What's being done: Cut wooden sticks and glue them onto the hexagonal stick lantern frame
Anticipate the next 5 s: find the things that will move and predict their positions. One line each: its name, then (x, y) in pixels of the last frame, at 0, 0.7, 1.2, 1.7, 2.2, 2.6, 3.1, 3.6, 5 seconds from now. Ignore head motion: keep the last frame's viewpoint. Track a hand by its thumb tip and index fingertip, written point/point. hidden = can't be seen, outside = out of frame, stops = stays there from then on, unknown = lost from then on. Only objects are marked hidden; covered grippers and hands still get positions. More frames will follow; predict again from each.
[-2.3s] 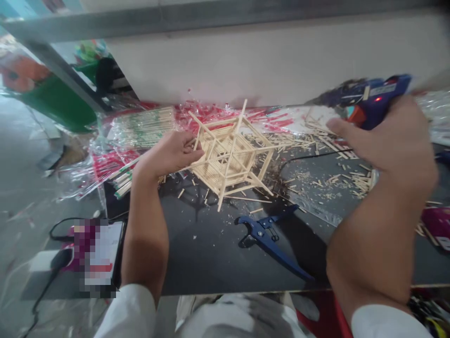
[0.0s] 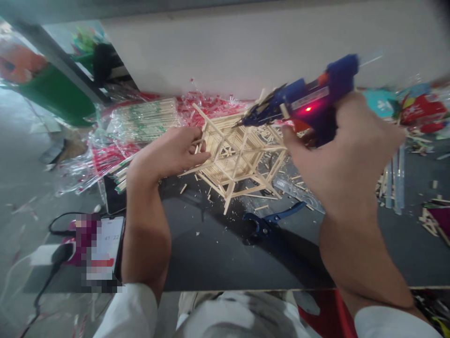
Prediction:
hexagonal stick lantern frame: (236, 155) (228, 149) (228, 149) (232, 152) (235, 154) (233, 154) (232, 152) (234, 155) (243, 148)
blue hot glue gun: (309, 100) (296, 102) (290, 106) (329, 92) (335, 169) stops
short wooden stick piece: (285, 112) (278, 114) (276, 117) (309, 101) (257, 120) (202, 142) (257, 122) (267, 125) hidden
left hand: (203, 155)/(193, 154) (197, 150)/(186, 148) (195, 150)/(185, 148) (200, 149)/(189, 149) (205, 154)/(193, 154) (206, 158)/(197, 156) (202, 154)/(196, 153) (203, 151)/(194, 151) (189, 160)/(194, 161)
right hand: (288, 131)/(304, 111) (296, 122)/(293, 111) (296, 123)/(291, 111) (315, 117)/(324, 104) (313, 135)/(335, 137) (210, 153)/(202, 151) (260, 130)/(255, 136) (272, 128)/(274, 130) (195, 175)/(176, 177)

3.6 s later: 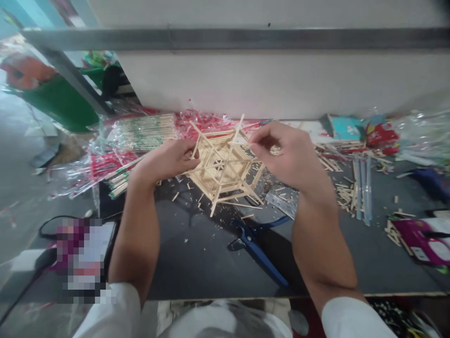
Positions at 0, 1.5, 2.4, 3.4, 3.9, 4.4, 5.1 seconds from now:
short wooden stick piece: (247, 142) hidden hidden (227, 154) (225, 153) (225, 152) hidden
left hand: (196, 161)/(187, 161) (182, 168)/(186, 169) unknown
right hand: (252, 145)/(253, 146) (185, 181)/(169, 182) (186, 171)/(166, 177) (231, 150)/(221, 142) (229, 151)/(220, 145) (230, 149)/(222, 147) (249, 151)/(240, 146)

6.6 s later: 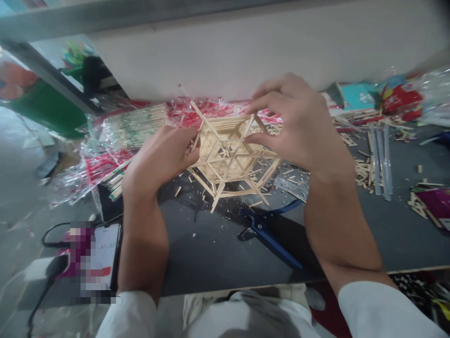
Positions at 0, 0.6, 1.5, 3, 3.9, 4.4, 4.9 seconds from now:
right hand: (244, 136)/(238, 120) (247, 135)/(237, 125) (227, 137)/(227, 147) (229, 131)/(224, 138) (225, 136)/(219, 116) (248, 104)/(275, 98) (304, 60)/(337, 64)

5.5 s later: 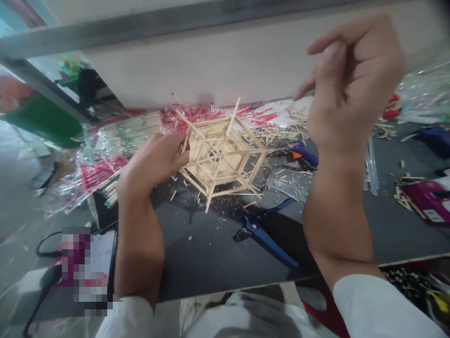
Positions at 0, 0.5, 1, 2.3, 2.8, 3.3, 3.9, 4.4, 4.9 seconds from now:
hexagonal stick lantern frame: (220, 156) (220, 156) (220, 155) (219, 153) (216, 156) (208, 156) (204, 154) (195, 155) (197, 156)
left hand: (183, 152)/(179, 159) (183, 153)/(179, 158) (181, 154)/(178, 158) (182, 170)/(165, 178) (188, 146)/(192, 142) (178, 144)/(181, 151) (178, 145)/(176, 154) (170, 140)/(169, 153) (169, 140)/(171, 152)
right hand: (320, 36)/(297, 61) (257, 98)/(276, 94) (284, 79)/(293, 85) (237, 135)/(237, 132) (223, 124)/(234, 130) (236, 127)/(235, 121) (236, 142)/(234, 144) (250, 147)/(258, 152) (238, 196)/(239, 194)

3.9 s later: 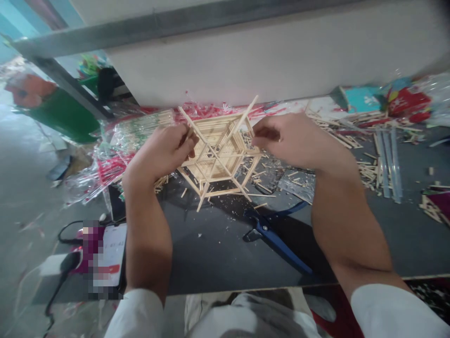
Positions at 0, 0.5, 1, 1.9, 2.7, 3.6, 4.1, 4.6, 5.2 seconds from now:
hexagonal stick lantern frame: (218, 152) (208, 153) (210, 153) (213, 153) (217, 156) stops
long thin wooden stick: hidden (248, 194) (249, 194) (251, 166) (222, 145) (219, 146) stops
left hand: (193, 142)/(190, 150) (185, 137)/(183, 150) (183, 137)/(184, 149) (193, 142)/(189, 151) (202, 151)/(197, 152) (202, 156)/(193, 153) stops
right hand: (252, 140)/(249, 143) (267, 145)/(275, 151) (249, 196)/(250, 194) (269, 159)/(270, 164) (241, 141)/(246, 145) (238, 142)/(243, 142) (239, 137)/(239, 139) (240, 141)/(245, 143) (239, 141)/(242, 142)

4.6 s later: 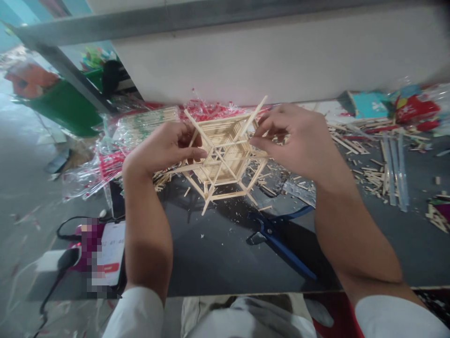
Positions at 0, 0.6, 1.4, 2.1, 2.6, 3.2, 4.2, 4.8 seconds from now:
long thin wooden stick: (228, 146) (228, 146) (229, 149) (230, 153) stops
right hand: (250, 141)/(255, 144) (249, 141)/(252, 142) (250, 144)/(254, 145) (257, 148)/(261, 153) (258, 149)/(262, 154) (251, 147)/(258, 155) (251, 151)/(258, 157) (253, 151)/(258, 159)

